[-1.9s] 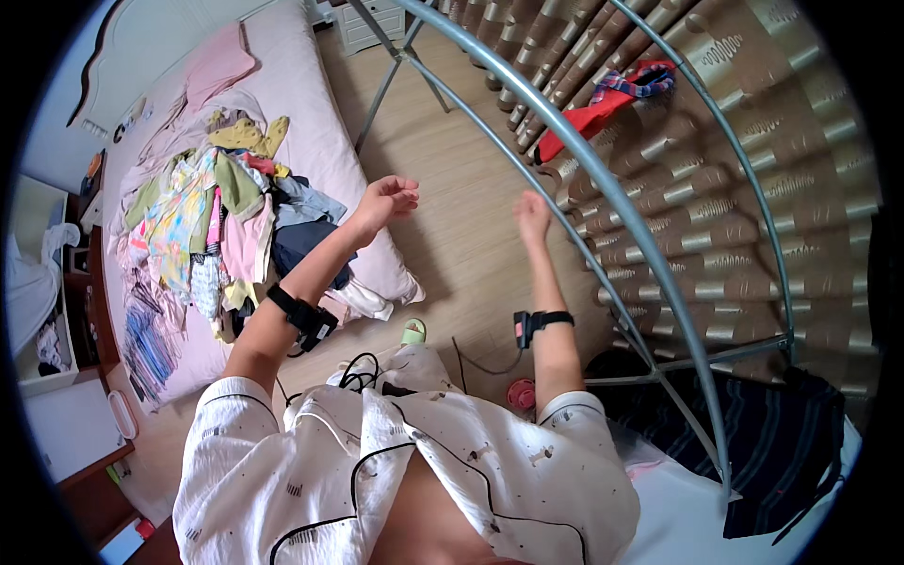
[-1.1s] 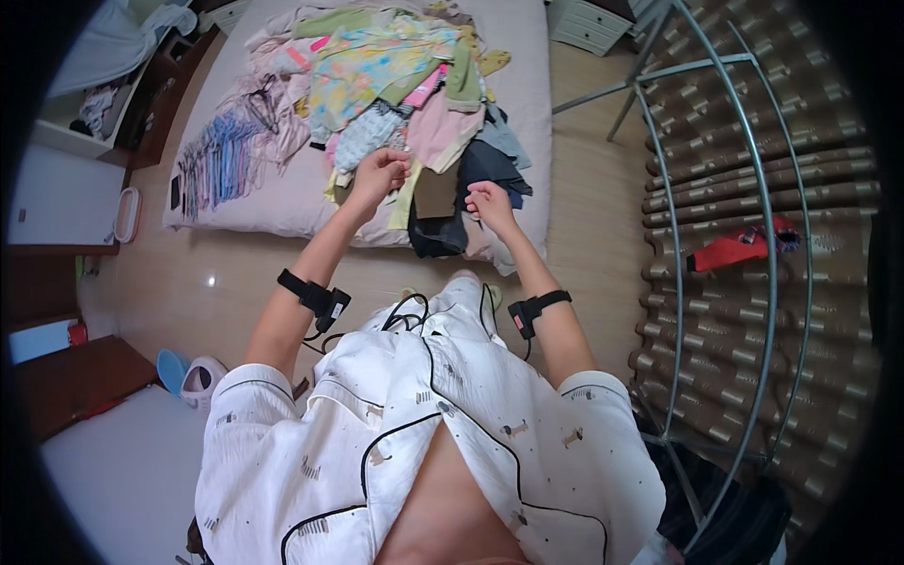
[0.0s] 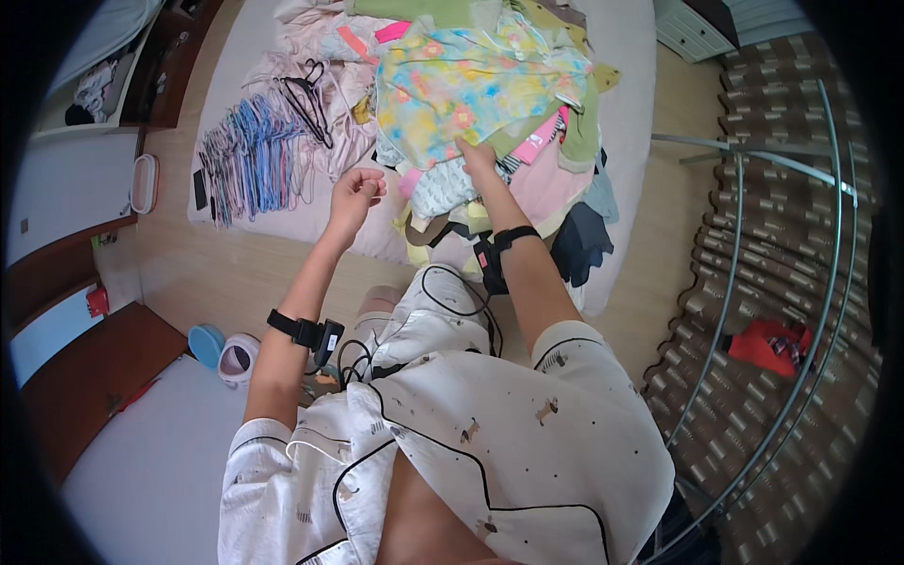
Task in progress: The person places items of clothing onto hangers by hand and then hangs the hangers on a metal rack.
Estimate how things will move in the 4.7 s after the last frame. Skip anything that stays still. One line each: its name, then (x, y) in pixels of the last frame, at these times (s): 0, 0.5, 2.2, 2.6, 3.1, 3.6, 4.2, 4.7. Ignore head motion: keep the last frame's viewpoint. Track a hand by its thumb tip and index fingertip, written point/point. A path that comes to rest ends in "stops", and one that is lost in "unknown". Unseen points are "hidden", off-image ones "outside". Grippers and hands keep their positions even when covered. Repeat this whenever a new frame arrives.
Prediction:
pastel floral dress: (466, 85) (498, 128) (518, 188) (518, 188) (518, 188) (508, 174) (506, 175) (468, 190)
lavender plastic hanger: hidden hidden (352, 120) (347, 117) (377, 102) (457, 141) (560, 241) (522, 202)
left hand: (374, 180)/(382, 176) (392, 157)/(399, 158) (321, 116)/(323, 117) (312, 110)/(317, 110) (295, 76)/(309, 74) (421, 96)/(430, 103) (515, 117)/(508, 121) (422, 135)/(410, 137)
right hand: (455, 143)/(462, 148) (511, 217)/(511, 214) (352, 143)/(349, 147) (387, 134)/(382, 139) (433, 161)/(426, 162) (491, 197)/(486, 195) (574, 265)/(566, 260) (545, 219)/(540, 217)

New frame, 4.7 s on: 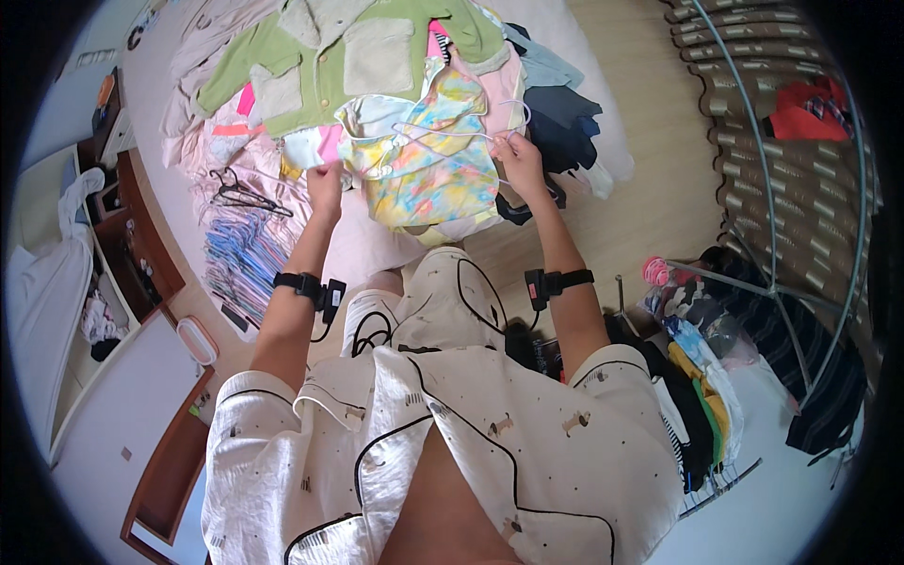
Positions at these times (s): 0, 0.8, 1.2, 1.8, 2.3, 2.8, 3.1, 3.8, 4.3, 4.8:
pastel floral dress: (424, 162) (426, 183) (431, 193) (441, 187) (437, 185) (454, 187) (466, 189) (437, 247) (393, 336) (432, 393)
lavender plastic hanger: (466, 141) (410, 119) (429, 121) (416, 138) (410, 142) (441, 160) (459, 168) (367, 247) (342, 339) (423, 407)
left hand: (342, 158)/(336, 166) (379, 131)/(375, 123) (385, 142)/(382, 123) (384, 174)/(382, 169) (383, 179)/(381, 172) (407, 183)/(404, 179) (420, 192)/(414, 190) (343, 262)/(350, 255) (313, 347)/(320, 318) (335, 370)/(334, 346)
right hand: (498, 140)/(494, 142) (407, 126)/(410, 117) (404, 137)/(401, 133) (459, 116)/(452, 102) (457, 127)/(452, 129) (517, 114)/(513, 99) (538, 116)/(531, 98) (527, 202)/(516, 169) (478, 351)/(468, 338) (524, 430)/(531, 421)

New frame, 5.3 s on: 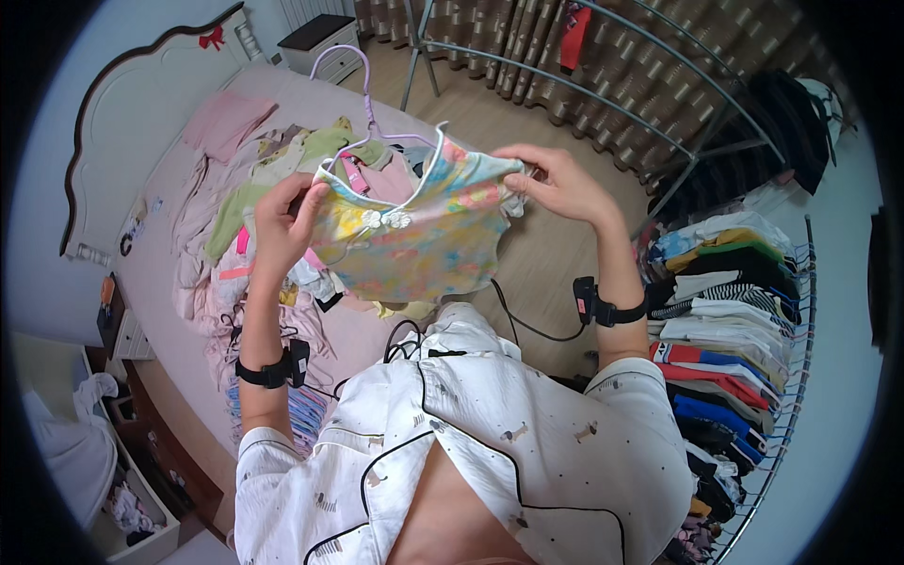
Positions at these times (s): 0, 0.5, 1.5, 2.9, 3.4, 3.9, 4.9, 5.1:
pastel floral dress: (414, 233) (439, 177) (530, 92) (539, 72) stops
lavender plastic hanger: (376, 138) (397, 79) (573, 10) (545, 8) stops
green hooded jacket: (268, 186) (268, 186) (268, 186) (268, 186) (292, 180) (280, 174) (337, 201) (339, 205)
left hand: (324, 187)/(320, 187) (353, 120)/(349, 121) (448, 62)/(447, 64) (354, 215)/(357, 227) (328, 265)/(330, 271) (309, 259)/(287, 245) (319, 254)/(305, 245) (320, 264)/(306, 254)
right hand: (507, 179)/(496, 160) (546, 122)/(541, 120) (598, 56)/(589, 60) (394, 187)/(389, 184) (345, 214)/(348, 193) (345, 196)/(338, 186) (400, 170)/(399, 157) (399, 175)/(397, 166)

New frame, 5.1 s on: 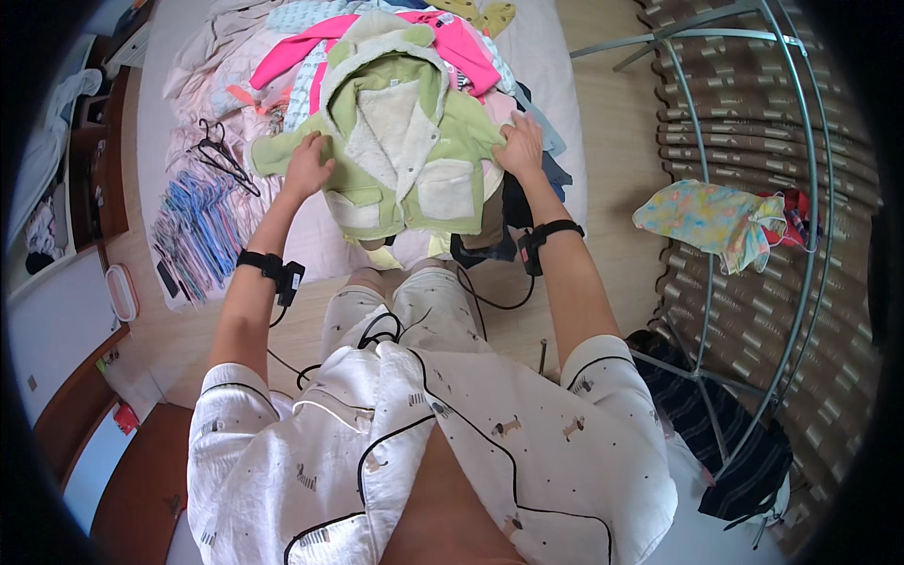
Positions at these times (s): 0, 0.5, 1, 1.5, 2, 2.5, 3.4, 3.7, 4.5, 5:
green hooded jacket: (395, 141) (373, 146) (354, 147) (357, 140) (366, 140) (377, 135) (394, 139) stops
left hand: (331, 160)/(326, 135) (327, 186)/(323, 161) (287, 225)/(283, 212) (284, 203)/(265, 202) (264, 200)/(258, 203) (254, 247)/(256, 248) (198, 275)/(200, 273) (191, 272)/(189, 266) (190, 261)/(189, 262) (177, 256)/(179, 254)
right hand: (497, 146)/(506, 134) (443, 151)/(443, 129) (344, 165)/(337, 134) (355, 174)/(345, 139) (359, 169)/(352, 136) (362, 160)/(355, 130) (290, 208)/(295, 191) (236, 259)/(239, 247) (204, 276)/(208, 267) (182, 263)/(183, 253)

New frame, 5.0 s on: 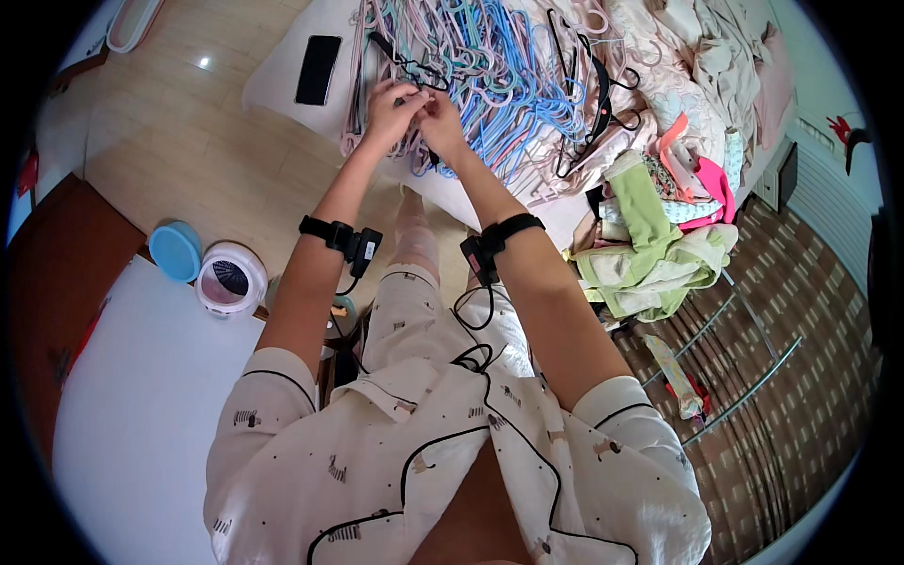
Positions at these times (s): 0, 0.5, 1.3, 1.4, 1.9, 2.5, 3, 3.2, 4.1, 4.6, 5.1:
black padded hanger: (412, 79) (452, 77) (552, 136) (564, 145) (621, 195) (652, 279) (671, 270) (677, 245) (695, 127) stops
left hand: (421, 96)/(415, 91) (400, 94)/(400, 83) (392, 98)/(389, 84) (397, 98)/(394, 84) (496, 121)/(495, 116) (611, 234)/(609, 228) (514, 188)/(510, 191) (473, 173)/(471, 175) (370, 124)/(360, 109) (378, 109)/(379, 114) (386, 106)/(386, 97)
right hand: (412, 107)/(417, 93) (455, 86)/(448, 86) (562, 152)/(552, 140) (570, 161)/(560, 148) (627, 216)/(626, 201) (656, 292)/(653, 285) (678, 282)/(672, 280) (687, 261)/(682, 259) (500, 143)/(493, 137) (412, 134)/(407, 122) (390, 110)/(394, 103)

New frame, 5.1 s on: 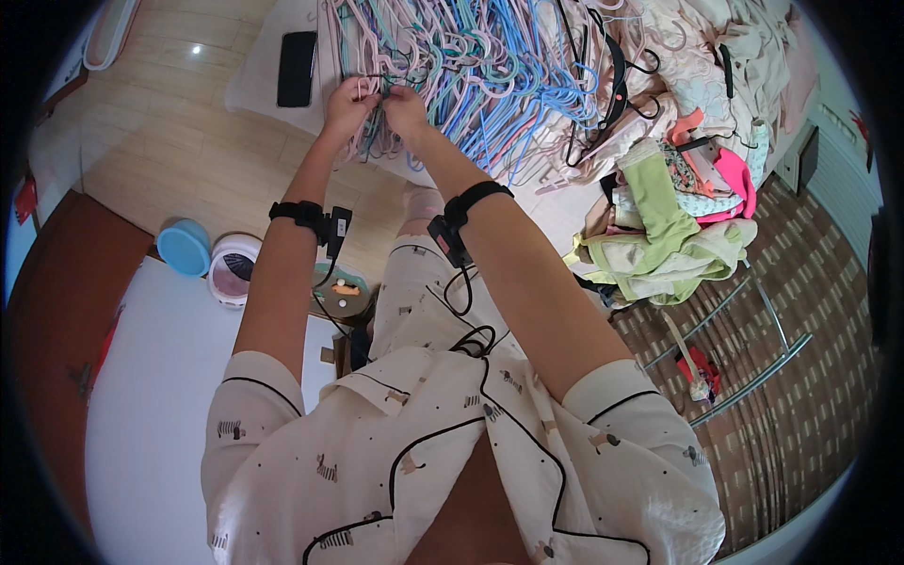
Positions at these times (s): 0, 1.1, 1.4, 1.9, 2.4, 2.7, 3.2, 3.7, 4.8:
green hooded jacket: (664, 237) (664, 237) (664, 237) (664, 237) (664, 237) (664, 237) (666, 231) (682, 263) (681, 282)
thin gray wire hanger: (381, 88) (419, 86) (494, 115) (567, 184) (621, 235) (662, 270) (676, 292) (679, 287) (700, 271)
left hand: (378, 96)/(377, 85) (360, 74)/(365, 75) (375, 70)/(377, 68) (380, 84)/(368, 75) (605, 145)/(597, 130) (673, 236)/(670, 231) (669, 230)/(664, 212) (675, 258)/(673, 261) (684, 280)/(682, 273)
right hand: (383, 99)/(387, 90) (423, 116)/(416, 107) (511, 137)/(504, 130) (579, 197)/(572, 191) (619, 261)/(616, 258) (652, 292)/(650, 283) (671, 310)/(670, 305) (683, 289)/(684, 284) (677, 286)/(685, 286)

